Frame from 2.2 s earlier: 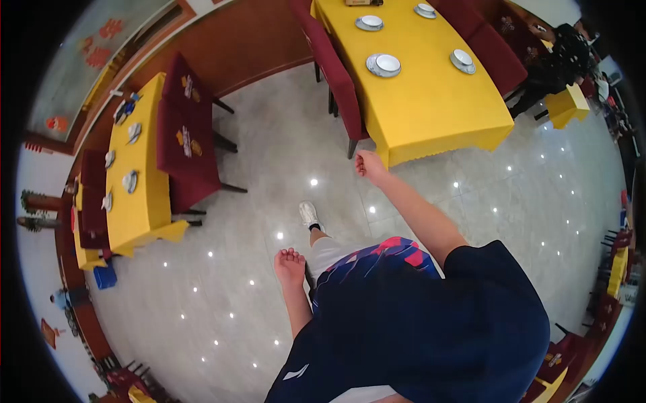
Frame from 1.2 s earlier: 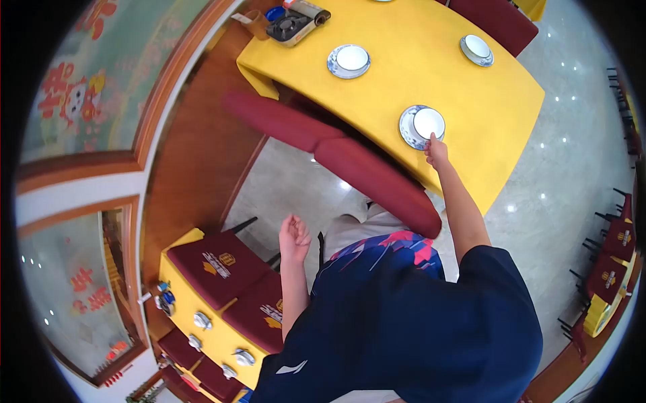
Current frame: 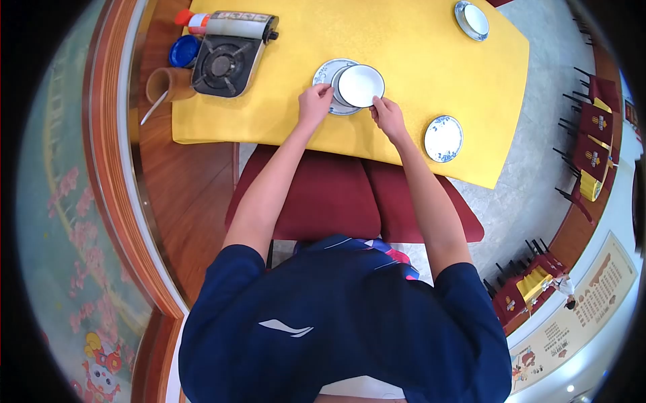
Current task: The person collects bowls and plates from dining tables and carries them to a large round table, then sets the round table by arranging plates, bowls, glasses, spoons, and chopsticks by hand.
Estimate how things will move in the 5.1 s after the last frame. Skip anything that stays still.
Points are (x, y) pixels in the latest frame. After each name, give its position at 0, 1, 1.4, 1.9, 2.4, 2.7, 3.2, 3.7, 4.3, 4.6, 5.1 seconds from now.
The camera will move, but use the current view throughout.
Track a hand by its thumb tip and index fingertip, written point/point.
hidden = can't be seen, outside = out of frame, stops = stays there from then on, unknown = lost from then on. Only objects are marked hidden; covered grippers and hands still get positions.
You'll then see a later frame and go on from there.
white bowl with blue rim: (360, 86) (363, 110) (431, 205) (495, 262) (522, 237) (547, 202) (559, 145) (574, 88) (535, 20) (524, 23) (537, 24)
white bowl with blue rim: (340, 86) (360, 104) (430, 200) hidden hidden hidden hidden hidden hidden hidden hidden
left hand: (332, 89)/(330, 89) (347, 105)/(338, 100) (426, 200)/(427, 183) (499, 262)/(504, 251) (524, 237)/(528, 228) (550, 199)/(553, 190) (559, 133)/(559, 131) (574, 81)/(572, 79) (541, 22)/(532, 16) (531, 25)/(521, 23) (543, 25)/(534, 28)
right hand: (375, 97)/(371, 110) (377, 110)/(383, 110) (442, 214)/(445, 215) (500, 271)/(499, 270) (524, 244)/(523, 244) (555, 206)/(550, 208) (568, 144)/(565, 148) (583, 85)/(581, 88) (560, 18)/(553, 14) outside unknown

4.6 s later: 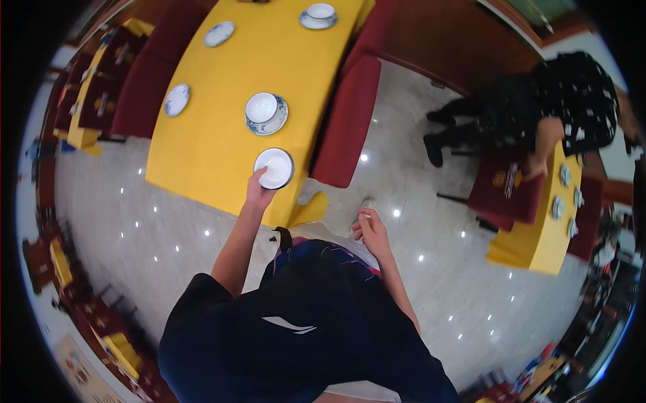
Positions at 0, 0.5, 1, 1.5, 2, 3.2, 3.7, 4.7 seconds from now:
white bowl with blue rim: (273, 168) (288, 205) (261, 128) (264, 121) (263, 117) (262, 111) hidden hidden
white bowl with blue rim: (321, 12) (321, 12) (321, 12) (321, 12) (319, 14) (266, 84) (265, 100) (263, 96)
left hand: (267, 170)/(272, 165) (285, 209)/(280, 199) (256, 130)/(248, 127) (258, 120)/(252, 123) (259, 116)/(251, 121) (252, 110)/(245, 108) (253, 104)/(249, 105) (250, 116)/(246, 108)
right hand: (361, 217)/(359, 212) (386, 80)/(383, 94) (357, 28)/(356, 39) (338, 9)/(339, 17) (327, 15)/(331, 22) (276, 79)/(286, 84) (273, 93)/(284, 92) (259, 73)/(252, 86)

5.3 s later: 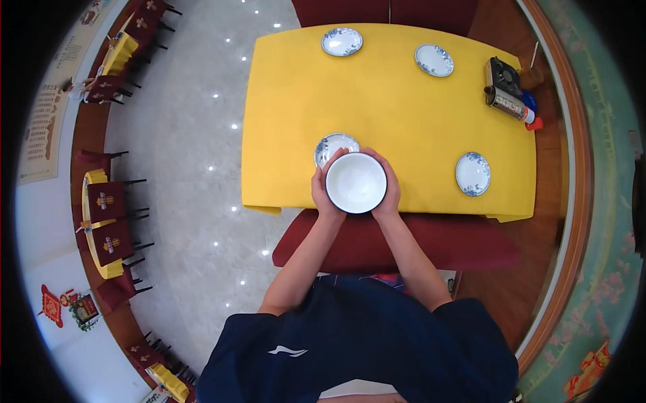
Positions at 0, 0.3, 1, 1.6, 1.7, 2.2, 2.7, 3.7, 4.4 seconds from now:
white bowl with blue rim: (355, 182) (289, 201) (145, 253) (105, 203) (100, 198) (90, 184) (86, 168) (78, 174) (81, 182)
left hand: (320, 165)/(343, 148) (257, 189)/(274, 168) (140, 259)/(138, 248) (105, 213)/(105, 205) (102, 208)/(102, 200) (91, 192)/(90, 187) (86, 176)/(86, 171) (78, 180)/(78, 177) (81, 188)/(81, 186)
right hand: (387, 161)/(367, 150) (317, 176)/(298, 166) (143, 234)/(141, 234) unknown

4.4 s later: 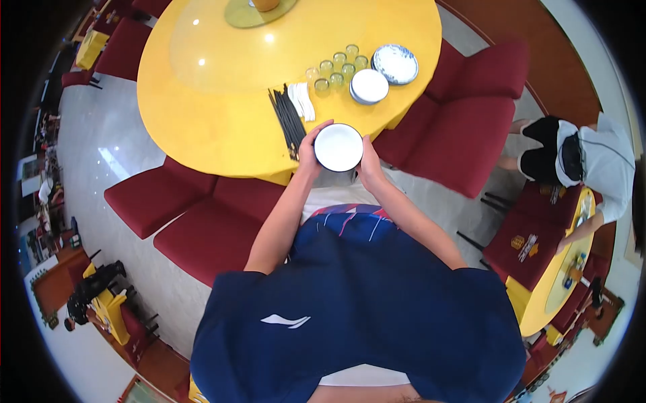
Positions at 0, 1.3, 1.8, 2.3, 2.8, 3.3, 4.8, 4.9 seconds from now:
white bowl with blue rim: (338, 147) (339, 107) (338, 107) (338, 107) hidden hidden hidden hidden
left hand: (318, 130)/(332, 122) (313, 106)/(322, 102) (311, 178)/(320, 173) (354, 319)/(350, 312) (360, 359)/(355, 357) (322, 387)/(319, 384) outside outside
right hand: (366, 134)/(348, 134) (360, 101)/(351, 101) (359, 149)/(349, 158) (310, 215)/(314, 220) (292, 345)/(295, 345) (259, 362)/(261, 363) outside outside

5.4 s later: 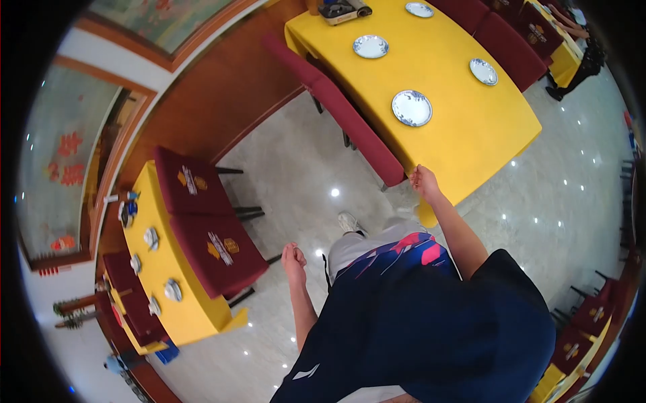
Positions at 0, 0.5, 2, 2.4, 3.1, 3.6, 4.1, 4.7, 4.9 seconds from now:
blue floral plate: (370, 46) (370, 46) (386, 95) (390, 110) (406, 116) (411, 110) (411, 110) (410, 115) (419, 117)
left hand: (287, 245)/(295, 246) (280, 65)/(285, 74) (380, 70)/(375, 75) (391, 88)/(384, 90) (393, 104)/(387, 109) (408, 121)/(411, 128) (406, 120)/(405, 128) (402, 94)/(398, 98) (412, 95)/(407, 99)
right hand: (418, 164)/(414, 170) (388, 119)/(382, 128) (408, 101)/(405, 108) (407, 116)/(400, 125) (428, 115)/(429, 118) (421, 88)/(421, 87) (421, 91)/(422, 90) (430, 117)/(432, 123) (438, 120)/(439, 126)

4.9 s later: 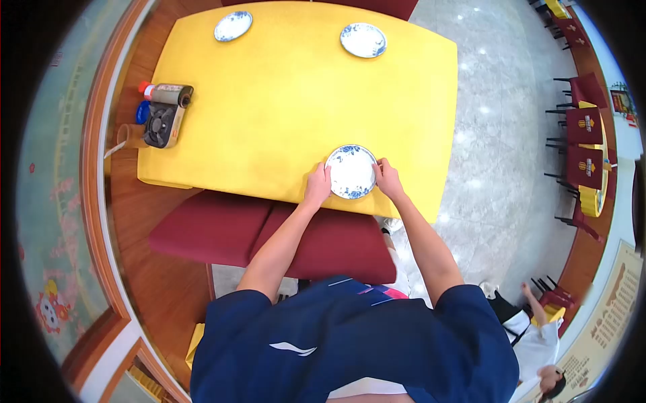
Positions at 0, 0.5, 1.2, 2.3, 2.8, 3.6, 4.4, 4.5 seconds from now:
blue floral plate: (351, 171) (460, 208) (491, 167) (496, 42) outside (384, 4) (355, 35) (355, 37)
left hand: (330, 167)/(327, 172) (446, 205)/(440, 206) (482, 164)/(477, 166) (496, 49)/(493, 53) (456, 11)/(456, 16) (402, 8)/(401, 12) (363, 28)/(361, 25) (361, 30)/(360, 28)
right hand: (374, 164)/(377, 164) (477, 201)/(476, 202) (505, 162)/(504, 164) (492, 27)/(491, 28) outside (366, 2)/(359, 4) (347, 43)/(344, 46) (347, 46)/(346, 49)

